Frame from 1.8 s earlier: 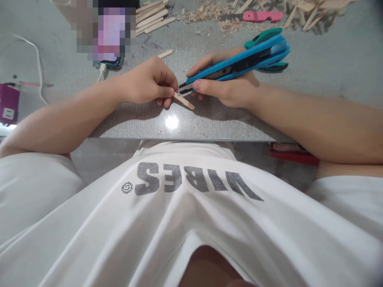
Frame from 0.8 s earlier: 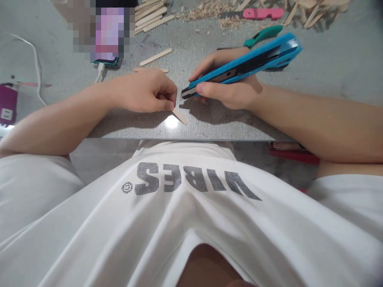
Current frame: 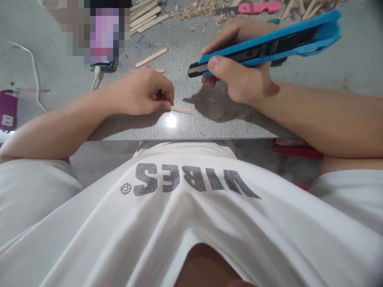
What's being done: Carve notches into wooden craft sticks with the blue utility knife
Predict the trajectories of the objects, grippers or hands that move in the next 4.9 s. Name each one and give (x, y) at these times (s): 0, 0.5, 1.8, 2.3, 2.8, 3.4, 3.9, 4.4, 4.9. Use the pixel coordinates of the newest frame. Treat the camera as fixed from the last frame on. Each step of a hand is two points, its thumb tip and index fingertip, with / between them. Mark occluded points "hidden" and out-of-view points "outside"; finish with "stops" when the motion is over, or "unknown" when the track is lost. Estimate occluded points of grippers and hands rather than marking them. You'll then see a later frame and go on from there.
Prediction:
blue utility knife: (263, 47) (241, 83) (236, 94) (238, 94) (236, 100) (236, 65) (240, 68) (241, 83) (244, 86)
wooden craft stick: (177, 109) (177, 111) (178, 111) (179, 110) (178, 107) (179, 108) (178, 109) (179, 108) (176, 117)
left hand: (169, 104)/(168, 107) (173, 108)/(172, 111) (173, 110)/(170, 111) (174, 107)/(173, 107) (172, 104)/(169, 108) (173, 104)/(171, 109) (171, 104)/(171, 109) (171, 104)/(169, 109) (171, 115)/(166, 112)
right hand: (206, 61)/(202, 58) (190, 103)/(187, 98) (188, 109)/(191, 107) (191, 109)/(189, 104) (190, 107)/(187, 102) (181, 95)/(188, 89) (184, 96)/(189, 90) (190, 100)/(187, 94) (191, 104)/(189, 97)

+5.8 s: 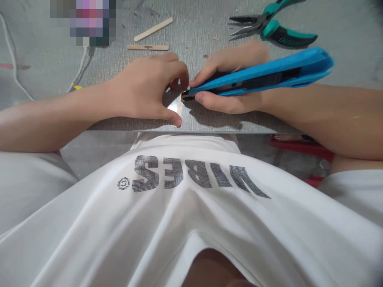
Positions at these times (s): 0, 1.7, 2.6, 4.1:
blue utility knife: (259, 77) (262, 84) (266, 82) (265, 91)
right hand: (197, 101)/(191, 92) (196, 100)/(194, 97) (198, 104)/(195, 98) (196, 103)/(199, 101)

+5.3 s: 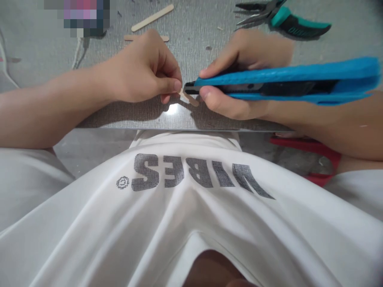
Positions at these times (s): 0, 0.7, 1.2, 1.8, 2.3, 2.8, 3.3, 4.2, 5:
blue utility knife: hidden (299, 28) (295, 12) (276, 99) (208, 97) (199, 105) (213, 79) (228, 60) (272, 29)
wooden craft stick: (185, 95) (187, 82) (188, 76) (193, 60) (186, 61) (184, 72) (185, 54) (195, 51) (202, 45)
left hand: (181, 88)/(174, 99) (175, 81)/(178, 87) (197, 79)/(179, 82) (185, 61)/(177, 71) (183, 72)/(178, 71) (175, 79)/(172, 81) (177, 68)/(176, 49) (179, 69)/(174, 68) (186, 47)/(178, 53)

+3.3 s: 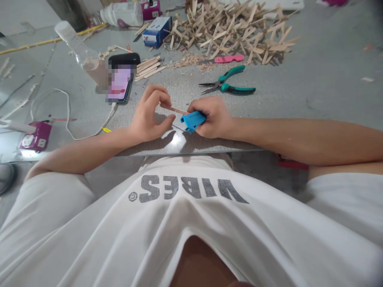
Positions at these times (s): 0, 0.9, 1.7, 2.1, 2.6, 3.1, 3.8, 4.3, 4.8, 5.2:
blue utility knife: (194, 120) (199, 112) (213, 100) (214, 105) (219, 106) (216, 113) (217, 119) (216, 116) (232, 106) (206, 120)
wooden craft stick: (175, 110) (180, 109) (181, 108) (182, 112) (179, 134) (179, 135) (180, 135) (180, 135) (179, 106) (169, 114)
left hand: (171, 117)/(169, 108) (172, 117)/(169, 117) (172, 111)/(170, 111) (175, 112)/(168, 116) (173, 133)/(173, 132) (173, 133)/(173, 134) stops
right hand: (187, 123)/(192, 121) (183, 118)/(198, 118) (186, 110)/(197, 116) (188, 117)/(196, 117) (189, 117)/(185, 121) (184, 124)/(187, 126) (185, 129)/(190, 129) (176, 135)/(191, 129) (197, 102)/(198, 105) (181, 137)/(178, 118)

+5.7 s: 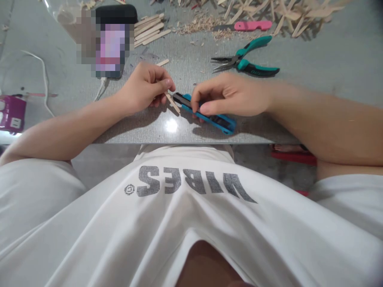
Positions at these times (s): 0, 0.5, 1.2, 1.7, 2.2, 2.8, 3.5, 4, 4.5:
blue utility knife: (205, 112) (208, 107) (209, 108) (208, 107) (208, 109) (206, 108) (204, 104) stops
left hand: (174, 84)/(173, 92) (176, 83)/(174, 88) (180, 80)/(175, 88) (180, 82)/(174, 90) (185, 78)/(176, 88) (181, 65)/(173, 84) (180, 73)/(175, 85) (180, 75)/(173, 86) (181, 74)/(177, 85)
right hand: (195, 114)/(195, 116) (189, 113)/(188, 103) (191, 115)/(192, 101) (189, 113)/(191, 105) (190, 114)/(191, 107) (187, 116)/(194, 103) (190, 108)/(195, 96) (190, 112)/(194, 101) (189, 110)/(194, 98)

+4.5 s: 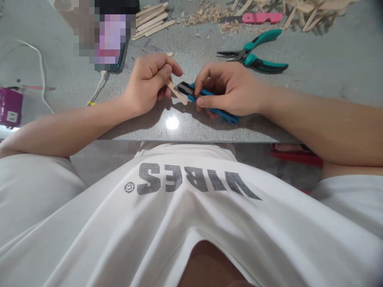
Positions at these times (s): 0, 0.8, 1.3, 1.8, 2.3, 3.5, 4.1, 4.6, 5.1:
blue utility knife: (208, 102) (225, 78) (228, 75) (209, 118) (198, 125) (195, 126) (195, 126) (192, 126) (196, 118)
wooden craft stick: (175, 91) (188, 126) (189, 111) (186, 122) (184, 126) stops
left hand: (186, 67)/(181, 80) (183, 119)/(182, 123) (181, 108)/(178, 112) (179, 119)/(176, 123) (181, 123)/(176, 130) (178, 123)/(175, 130) stops
right hand: (192, 107)/(198, 94) (207, 61)/(218, 43) (209, 55)/(214, 56) (198, 126)/(211, 125) (194, 132)/(205, 131) (193, 131)/(200, 132) (192, 131)/(201, 132) (202, 134)/(203, 135) unknown

